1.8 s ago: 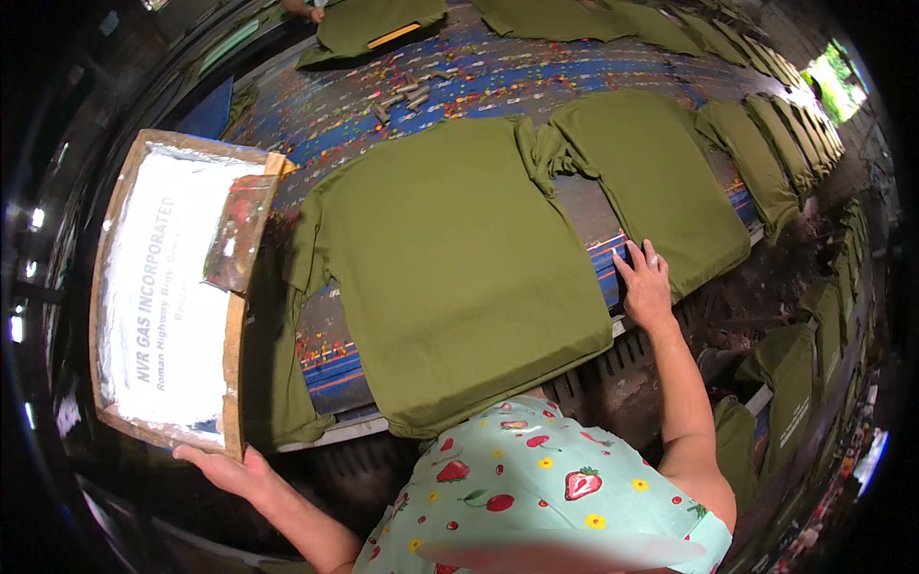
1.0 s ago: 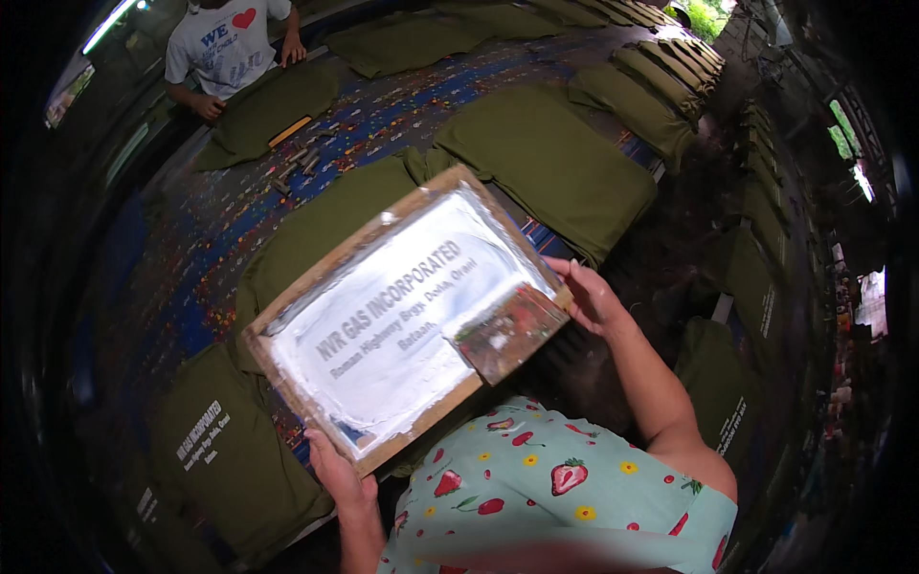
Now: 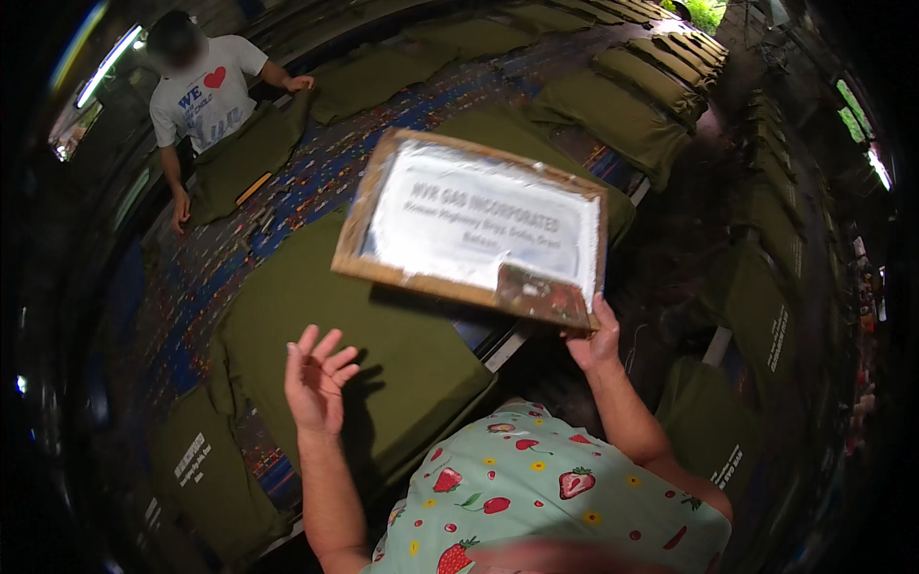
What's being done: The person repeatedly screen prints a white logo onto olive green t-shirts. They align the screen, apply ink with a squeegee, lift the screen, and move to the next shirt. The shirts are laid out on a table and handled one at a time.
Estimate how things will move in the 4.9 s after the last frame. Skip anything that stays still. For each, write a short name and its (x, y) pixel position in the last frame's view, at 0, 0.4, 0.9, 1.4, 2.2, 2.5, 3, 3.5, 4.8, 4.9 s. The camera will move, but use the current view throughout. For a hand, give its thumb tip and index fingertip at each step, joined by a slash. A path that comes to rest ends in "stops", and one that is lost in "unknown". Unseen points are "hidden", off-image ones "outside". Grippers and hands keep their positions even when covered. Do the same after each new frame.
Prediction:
wooden screen printing frame: (481, 227) (496, 219) (504, 216) (478, 227) (478, 227) (478, 227) (478, 227) (478, 227) (495, 216) (493, 211)
paint-stained flat squeegee: (543, 296) (519, 264) (534, 263) (515, 272) (515, 272) (515, 272) (515, 272) (515, 272) (517, 278) (522, 281)
olive green t-shirt: (352, 352) (352, 352) (352, 352) (284, 402) (281, 409) (291, 411) (293, 406) (292, 391) stops
left hand: (289, 345)/(317, 327) (273, 417)/(289, 402) (268, 492)/(256, 489) (280, 474)/(282, 478) (251, 483)/(239, 479) (288, 511)/(283, 509) (285, 456)/(257, 438) (340, 311)/(311, 289) (400, 193)/(391, 183) (391, 190)/(381, 178)
right hand: (601, 293)/(575, 284) (573, 273)/(564, 265) (604, 269)/(591, 271) (398, 309)/(408, 349) (394, 299)/(398, 341) (418, 362)/(433, 383) (421, 364)/(439, 381) (475, 436)/(483, 435) (588, 291)/(574, 280) (597, 292)/(584, 278)

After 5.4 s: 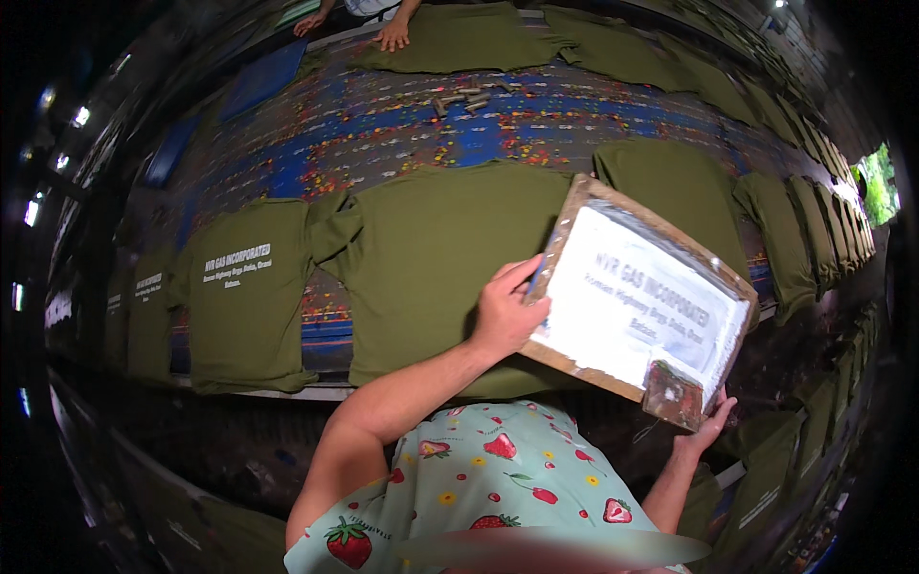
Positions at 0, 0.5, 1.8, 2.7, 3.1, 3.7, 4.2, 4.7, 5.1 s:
wooden screen printing frame: (639, 301) (486, 289) (471, 255) (474, 252) (471, 253) (473, 252) (473, 259) (473, 255) (473, 251)
paint-stained flat squeegee: (673, 395) (559, 349) (541, 301) (539, 305) (541, 305) (541, 304) (535, 300) (513, 276) (417, 219)
left hand: (550, 298)/(540, 256) (384, 326)/(368, 294) (379, 300)/(364, 274) (370, 301)/(358, 272) (376, 300)/(359, 273) (376, 300)/(361, 273) (376, 300)/(360, 273) (379, 287)/(365, 265) (376, 279)/(368, 264)
right hand: (736, 400)/(720, 376) (634, 320)/(616, 306) (612, 279)/(594, 267) (602, 282)/(587, 272) (608, 281)/(592, 269) (608, 280)/(592, 269) (565, 323)/(560, 293) (549, 285)/(527, 272) (452, 224)/(430, 214)

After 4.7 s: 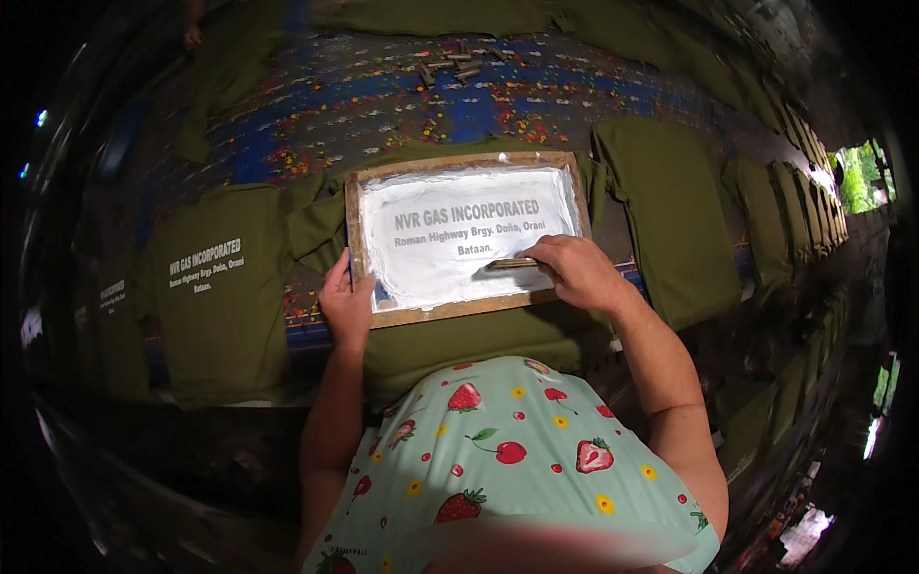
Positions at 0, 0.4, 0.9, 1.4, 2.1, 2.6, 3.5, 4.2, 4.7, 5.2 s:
paint-stained flat squeegee: (520, 263) (416, 202) (429, 266) (483, 189) (529, 213) (529, 238) (392, 227) (524, 223) (538, 268) (548, 278)
left hand: (369, 274)/(350, 250) (365, 265)/(354, 249) (367, 269)/(354, 253) (361, 269)/(348, 254) (351, 276)/(339, 257) (346, 278)/(335, 259) (361, 270)/(349, 253) (351, 275)/(338, 259) (348, 272)/(337, 256) (359, 270)/(347, 254)
right hand: (553, 270)/(530, 256) (450, 206)/(425, 195) (458, 286)/(433, 264) (514, 196)/(488, 185) (567, 223)/(539, 209) (553, 256)/(531, 238) (437, 205)/(405, 208) (540, 218)/(525, 224) (556, 280)/(540, 269) (553, 239)/(548, 207)

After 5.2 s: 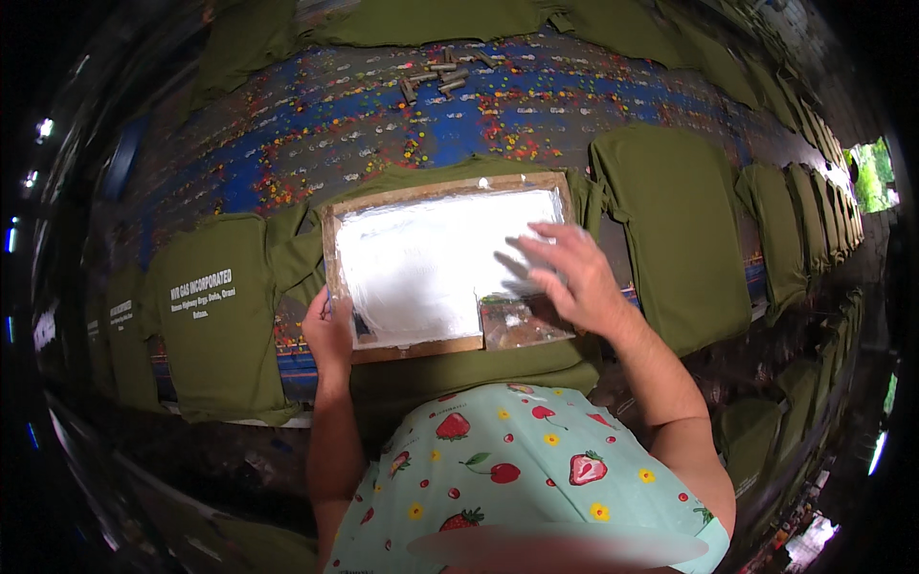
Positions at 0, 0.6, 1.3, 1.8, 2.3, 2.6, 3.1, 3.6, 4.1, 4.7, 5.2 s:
wooden screen printing frame: (452, 265) (455, 273) (454, 273) (456, 270) (455, 265) (556, 308) (643, 365) (717, 328) (729, 324) (737, 330) (743, 285)
paint-stained flat squeegee: (526, 320) (522, 315) (520, 316) (519, 324) (529, 326) (611, 380) (656, 433) (722, 394) (730, 392) (730, 398) (756, 335)
left hand: (345, 299)/(334, 282) (350, 307)/(335, 289) (348, 309)/(331, 293) (348, 313)/(328, 297) (346, 303)/(326, 284) (435, 333)/(416, 302) (557, 366)/(547, 328) (668, 339)/(657, 306) (690, 326)/(681, 296) (699, 322)/(696, 295) (712, 291)/(696, 260)
right hand: (533, 277)/(528, 241) (449, 158)/(449, 153) (444, 163)/(448, 165) (536, 116)/(525, 99) (611, 268)/(593, 254) (690, 348)/(676, 330) (724, 429)/(710, 407) (775, 379)/(758, 363) (779, 380)/(764, 364) (778, 392)/(766, 373) (790, 312)/(776, 300)

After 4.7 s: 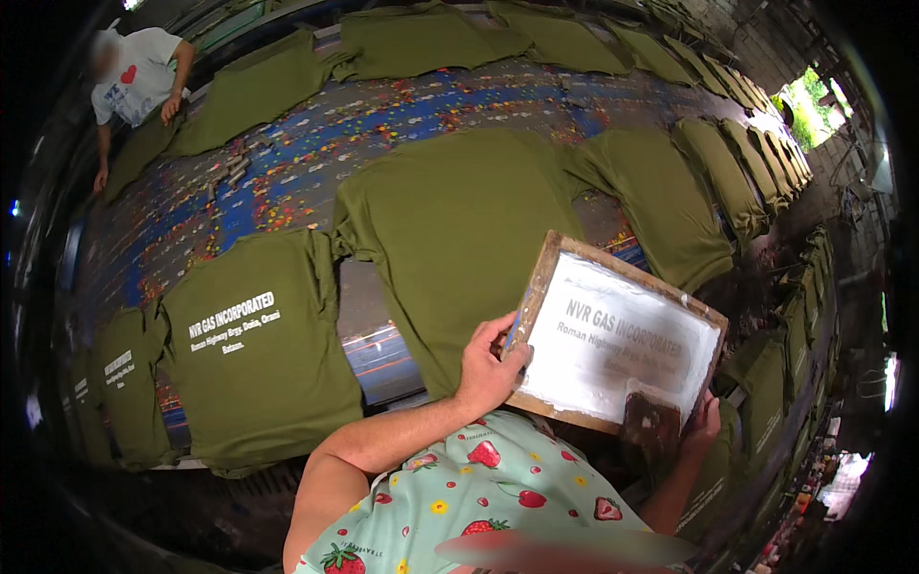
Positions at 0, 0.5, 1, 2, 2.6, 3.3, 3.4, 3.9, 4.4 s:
wooden screen printing frame: (617, 340) (613, 278) (353, 123) (176, 335) (202, 316) (181, 335) (175, 341) (177, 373) (195, 339)
paint-stained flat squeegee: (650, 422) (675, 328) (476, 84) (207, 248) (247, 236) (219, 264) (215, 278) (203, 302) (242, 278)
olive green t-shirt: (459, 244) (459, 244) (459, 244) (490, 259) (489, 275) (486, 269) (480, 268) (482, 261) (482, 261)
left hand: (527, 347)/(517, 313) (538, 302)/(507, 269) (288, 300)/(257, 292) (223, 485)/(212, 473) (232, 477)/(218, 465) (222, 481)/(218, 479) (222, 484)/(220, 490) (229, 497)/(223, 498) (234, 486)/(223, 482)
right hand: (722, 398)/(701, 378) (719, 287)/(695, 278) (618, 240)/(613, 235) (573, 265)/(557, 239) (582, 301)/(567, 273) (522, 196)/(522, 171) (531, 191)/(528, 168) (516, 186)/(514, 160) (378, 307)/(363, 266)

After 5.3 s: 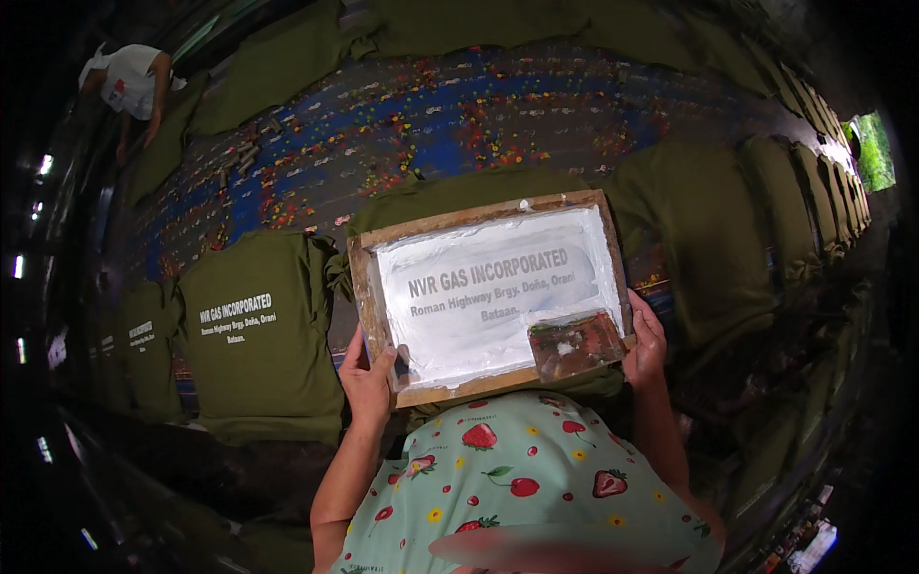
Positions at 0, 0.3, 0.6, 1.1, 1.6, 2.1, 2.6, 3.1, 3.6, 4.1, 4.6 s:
wooden screen printing frame: (490, 296) (484, 282) (480, 277) stops
paint-stained flat squeegee: (576, 344) (568, 334) (566, 327) stops
left hand: (391, 351)/(368, 319) (380, 346)/(360, 316) (381, 345)/(361, 314) (383, 337)/(363, 308) stops
right hand: (638, 309)/(624, 289) (627, 303)/(619, 282) (625, 295)/(616, 275) (626, 297)/(616, 276) (623, 299)/(617, 278) (623, 298)/(616, 275) (624, 297)/(616, 275) (623, 296)/(616, 274) (622, 297)/(616, 276) (619, 298)/(615, 276) (616, 307)/(614, 284)

